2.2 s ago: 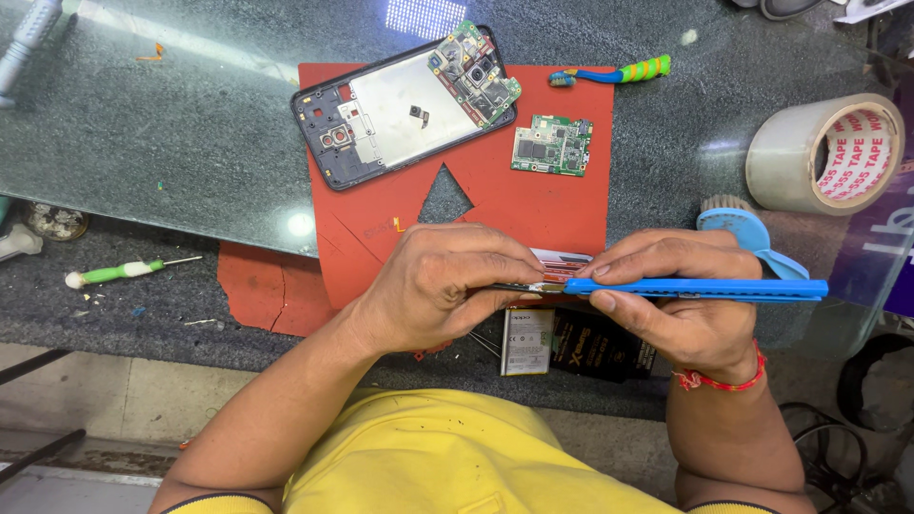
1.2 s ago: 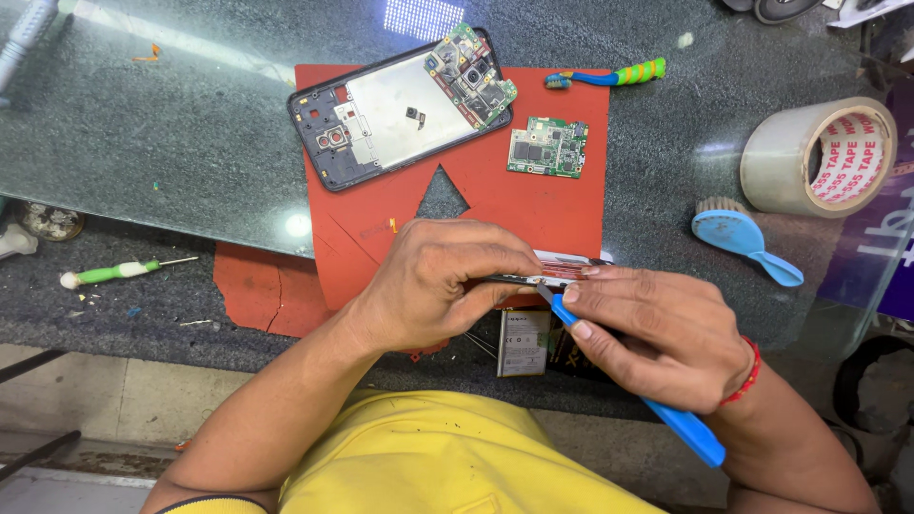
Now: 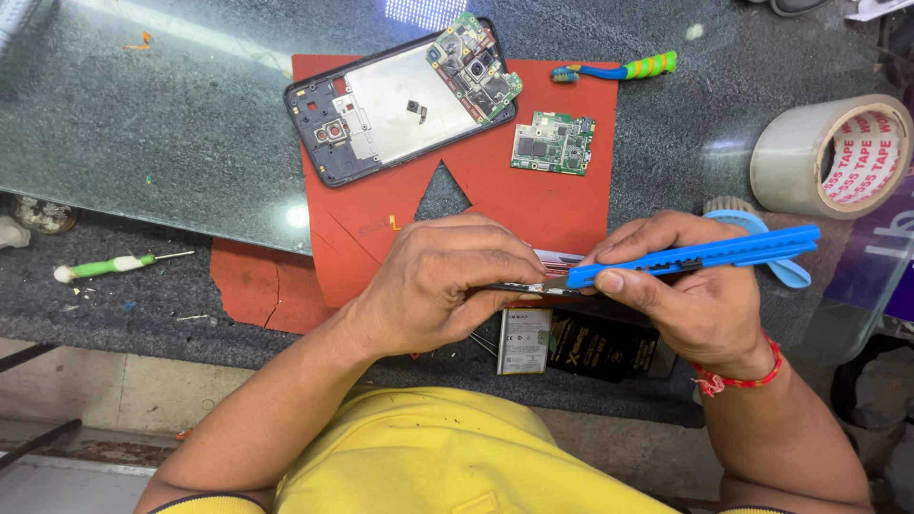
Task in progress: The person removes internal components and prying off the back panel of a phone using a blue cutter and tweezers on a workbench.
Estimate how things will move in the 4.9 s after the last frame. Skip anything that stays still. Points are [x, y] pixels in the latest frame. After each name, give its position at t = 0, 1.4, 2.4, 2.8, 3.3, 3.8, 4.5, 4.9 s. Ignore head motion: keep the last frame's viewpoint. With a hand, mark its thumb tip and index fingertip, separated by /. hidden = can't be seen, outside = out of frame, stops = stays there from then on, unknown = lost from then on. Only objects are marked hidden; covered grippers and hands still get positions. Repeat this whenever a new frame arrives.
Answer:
blue utility cutter: [685, 258] [673, 253] [658, 245] [644, 235] [631, 229] [614, 227] [658, 263] [656, 258]
left hand: [523, 303]/[534, 278] [516, 302]/[530, 280] [516, 305]/[529, 283] [517, 301]/[526, 283] [519, 304]/[526, 284] [519, 304]/[515, 286] [519, 303]/[529, 285] [522, 304]/[528, 286]
right hand: [607, 276]/[617, 268] [604, 273]/[607, 264] [597, 268]/[597, 260] [593, 259]/[588, 255] [585, 251]/[581, 252] [576, 256]/[568, 262] [595, 281]/[598, 275] [595, 276]/[598, 271]

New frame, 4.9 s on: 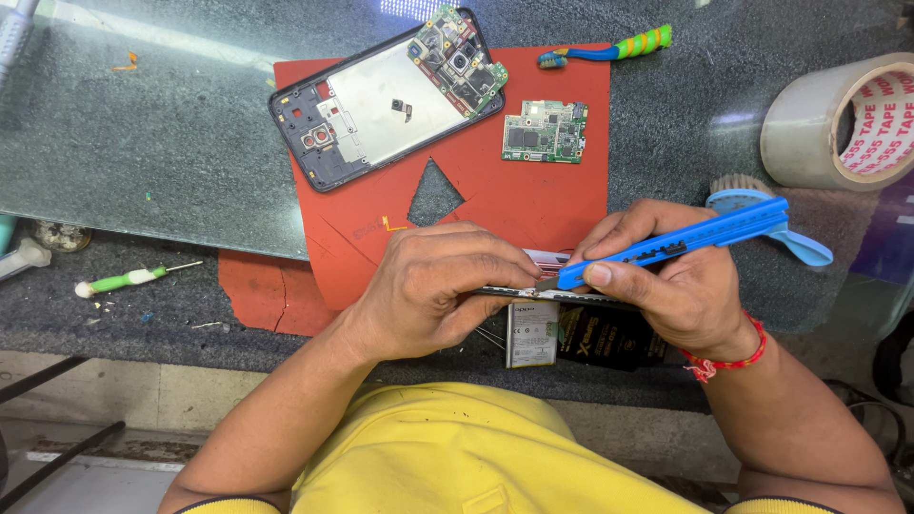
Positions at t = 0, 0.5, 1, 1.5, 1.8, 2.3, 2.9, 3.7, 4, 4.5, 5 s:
blue utility cutter: [665, 246] [632, 225] [712, 334] [608, 340] [545, 366] [588, 359] [591, 348] stops
thin black phone body: [554, 288] [554, 291] [562, 291] [526, 233] [487, 270] [460, 278] [473, 281] [521, 264] [519, 270] [505, 268] [500, 267]
metal tweezers: [494, 338] [494, 338] [494, 338] [494, 338] [494, 338] [494, 338] [639, 436] [642, 318] [640, 336] [656, 293] [645, 319]
left hand: [522, 301]/[525, 283] [513, 300]/[523, 282] [513, 296]/[524, 273] [535, 334]/[509, 249] [513, 335]/[481, 265] [421, 294]/[423, 277] [452, 299]/[449, 274] [488, 275]/[505, 253] [469, 264]/[494, 246] [475, 269]/[487, 245] [477, 266]/[489, 242]
right hand: [598, 268]/[602, 262] [589, 253]/[585, 248] [653, 322]/[660, 277] [547, 294]/[586, 302] [484, 404]/[513, 353] [602, 362]/[562, 325] [601, 423]/[608, 423] [568, 289]/[592, 270] [572, 311]/[591, 305] [580, 281]/[591, 267] [555, 282]/[564, 281]

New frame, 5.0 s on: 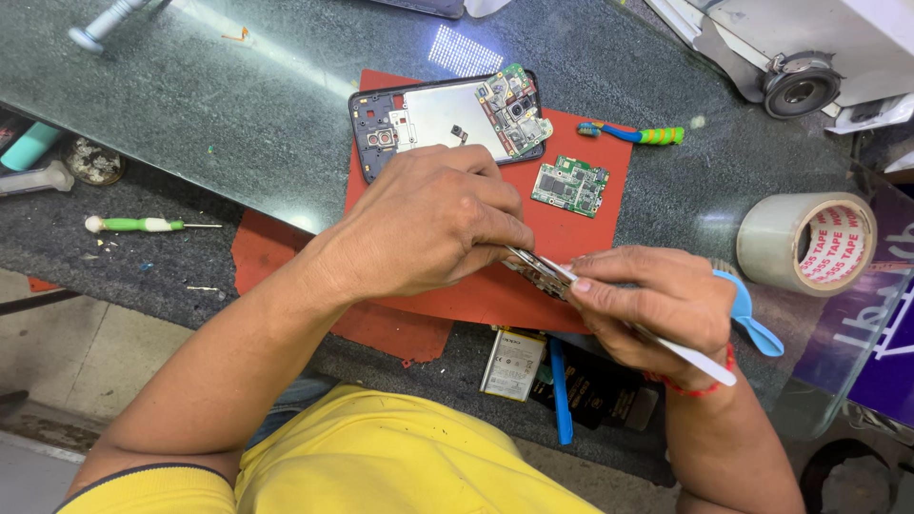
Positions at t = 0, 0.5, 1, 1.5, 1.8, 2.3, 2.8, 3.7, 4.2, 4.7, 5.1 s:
thin black phone body: [528, 264] [526, 266] [518, 268] [522, 270] [519, 268] [543, 305] [538, 318] [553, 282] [551, 285] [550, 284] [546, 280]
metal tweezers: [638, 327] [602, 327] [610, 299] [634, 322] [670, 337] hidden hidden [620, 420] [639, 350] [635, 309] [621, 291]
left hand: [510, 258]/[525, 240] [507, 261]/[520, 245] [496, 257]/[512, 246] [496, 262]/[516, 245] [490, 262]/[506, 246] [536, 331]/[552, 308] [528, 321]/[546, 304] [526, 288]/[539, 271] [527, 292]/[537, 276] [521, 287]/[532, 275] [522, 284]/[529, 273]
right hand: [569, 287]/[581, 283] [551, 296]/[566, 301] [557, 285]/[579, 282] [574, 292]/[601, 292] [621, 277]/[595, 259] unknown

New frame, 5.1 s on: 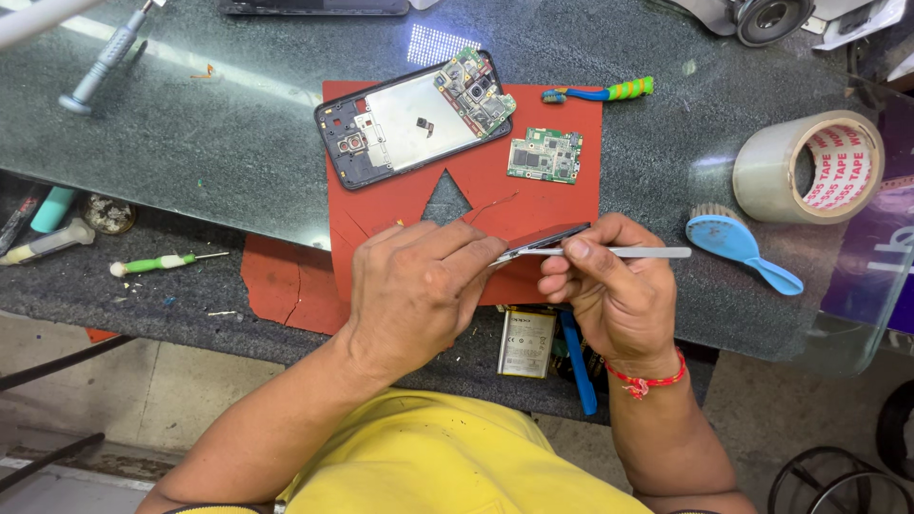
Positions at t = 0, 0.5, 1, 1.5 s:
thin black phone body: [516, 251] [514, 250] [503, 274] [501, 274]
metal tweezers: [603, 251] [623, 302] [606, 335] [596, 335]
left hand: [493, 258]/[498, 247] [491, 258]/[496, 246] [476, 263]/[495, 255] [477, 267]/[498, 261]
right hand: [588, 241]/[579, 245] [588, 282]/[590, 273] [550, 300]/[555, 295] [550, 303]/[542, 292]

